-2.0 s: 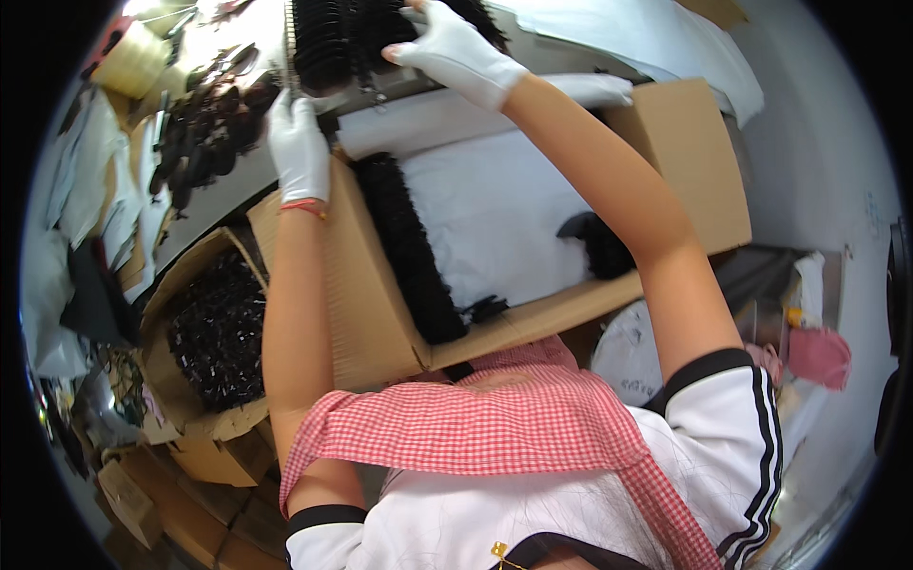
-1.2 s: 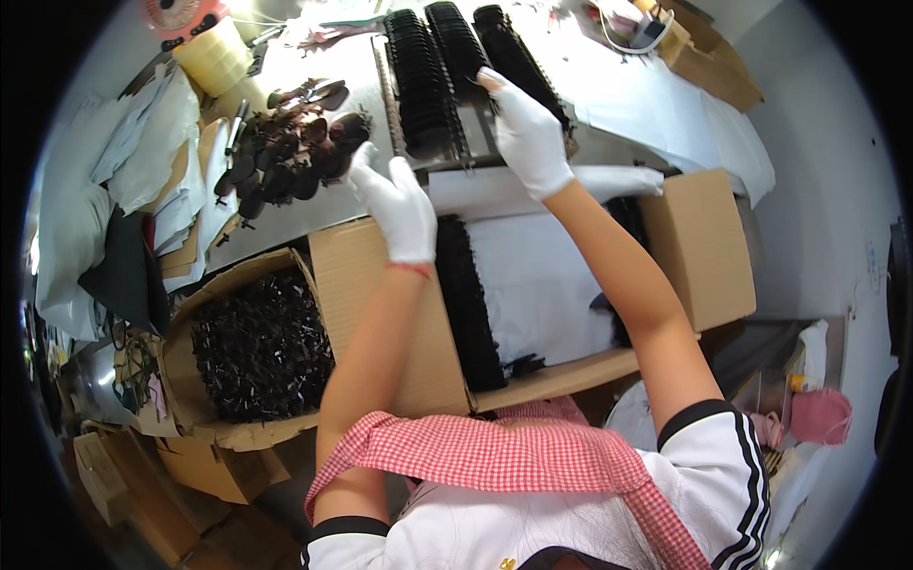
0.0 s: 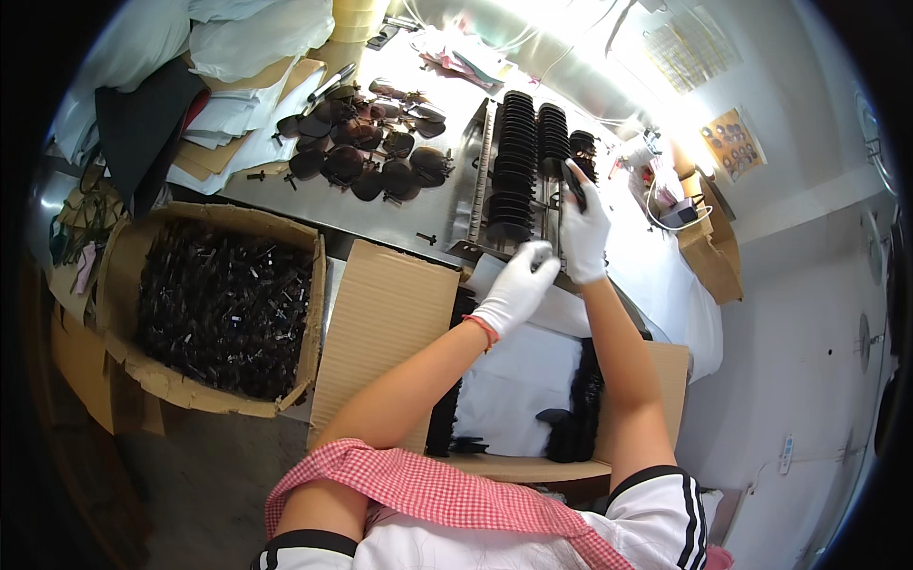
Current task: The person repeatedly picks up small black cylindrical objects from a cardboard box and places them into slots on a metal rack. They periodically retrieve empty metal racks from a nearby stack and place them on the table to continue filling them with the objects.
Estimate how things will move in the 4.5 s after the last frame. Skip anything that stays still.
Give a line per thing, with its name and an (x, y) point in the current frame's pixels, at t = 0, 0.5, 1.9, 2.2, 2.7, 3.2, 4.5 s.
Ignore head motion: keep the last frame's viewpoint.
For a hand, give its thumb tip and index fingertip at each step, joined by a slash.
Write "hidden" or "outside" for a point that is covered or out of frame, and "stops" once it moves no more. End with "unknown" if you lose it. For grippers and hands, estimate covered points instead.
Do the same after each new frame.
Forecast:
stack of dark sunglass lenses: (541, 259) (553, 268) (551, 271) (553, 271) (551, 234) (522, 274) (549, 398)
left hand: (549, 255)/(549, 245) (573, 277)/(570, 262) (560, 277)/(553, 269) (562, 278)/(556, 272) (567, 220)/(541, 193) (544, 277)/(530, 241) (517, 419)/(531, 377)
right hand: (567, 197)/(567, 168) (556, 177)/(570, 150) (538, 141)/(541, 120) (532, 145)/(537, 119) (572, 182)/(563, 152) (530, 114)/(538, 104) (555, 406)/(552, 387)

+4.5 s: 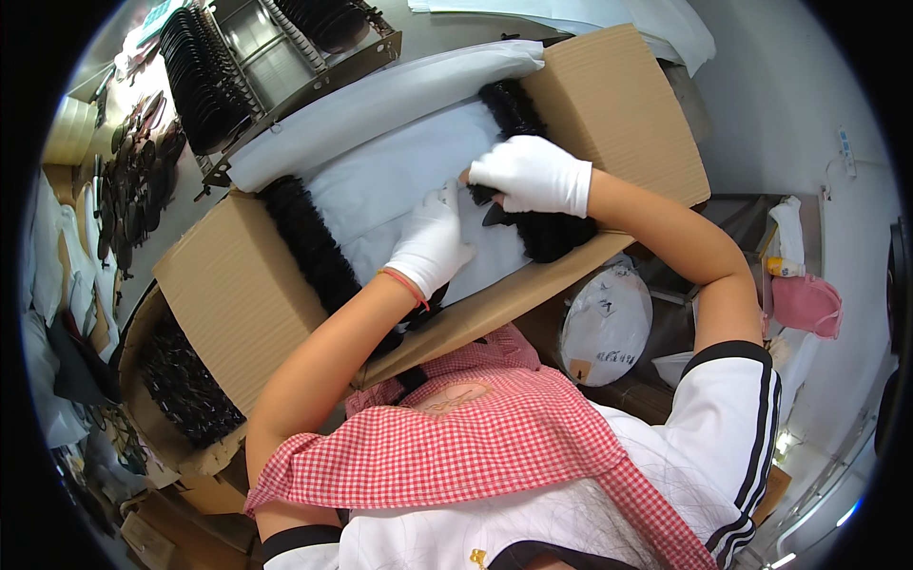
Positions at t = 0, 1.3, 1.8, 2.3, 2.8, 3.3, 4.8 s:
left hand: (467, 242)/(451, 184) (436, 302)/(431, 280) (424, 307)/(417, 296) (424, 332)/(416, 311) (435, 304)/(427, 297) (450, 308)/(425, 288) (403, 333)/(397, 310)
right hand: (500, 198)/(477, 180) (490, 191)/(500, 177) (456, 295)/(454, 285) (448, 293)/(438, 287) (492, 207)/(487, 198) (493, 191)/(493, 184) (435, 315)/(427, 299)

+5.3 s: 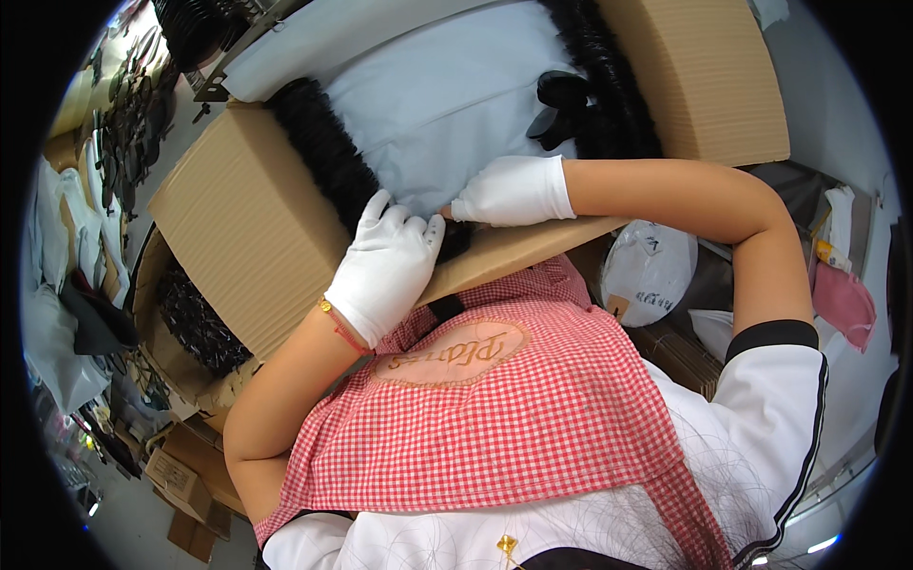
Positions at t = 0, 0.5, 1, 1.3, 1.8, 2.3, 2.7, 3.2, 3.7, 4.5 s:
stack of dark sunglass lenses: (559, 107) (561, 99) (578, 94) hidden hidden hidden hidden hidden hidden hidden
stack of dark sunglass lenses: (197, 28) (197, 28) (197, 28) (197, 28) (197, 28) (197, 28) (197, 28) (190, 0) (208, 20) outside
left hand: (418, 257)/(433, 220) (493, 198)/(490, 154) (557, 140)/(547, 111) (572, 124)/(542, 107) (557, 106)/(559, 91) (405, 87)/(425, 62) (183, 55)/(150, 34) (245, 43)/(233, 31) (250, 71)/(236, 58) (220, 4)/outside
right hand: (476, 220)/(451, 214) (551, 100)/(540, 69) (587, 97)/(560, 76) (552, 111)/(553, 94) (557, 95)/(554, 83) (545, 112)/(546, 73) (470, 55)/(448, 9) (298, 35)/(276, 5) (224, 114)/(194, 31) (303, 10)/outside

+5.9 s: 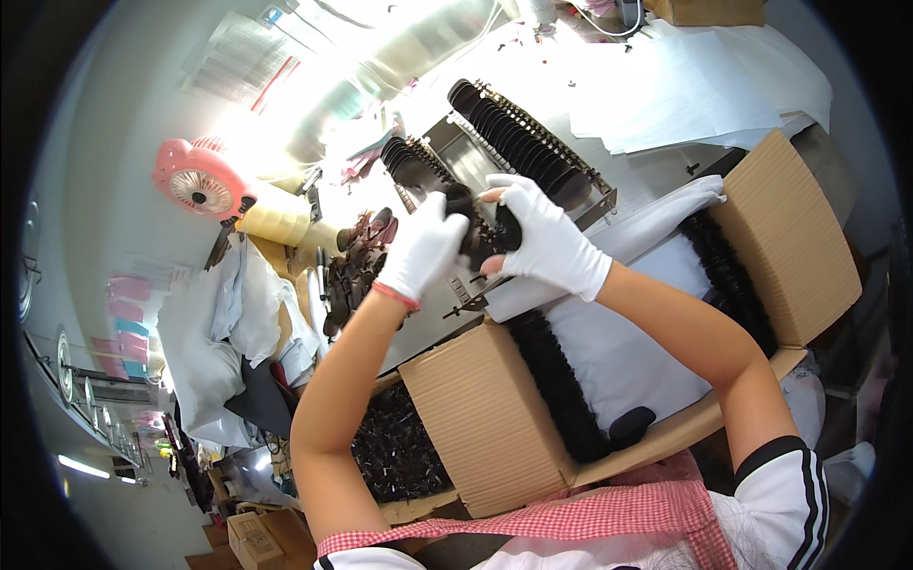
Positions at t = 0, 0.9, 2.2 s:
stack of dark sunglass lenses: (501, 231) (520, 259) (578, 385)
left hand: (458, 220)/(451, 214) (430, 158)/(423, 162) (597, 401)/(583, 316)
right hand: (485, 268)/(483, 200) (519, 280)/(506, 251) (583, 370)/(564, 333)

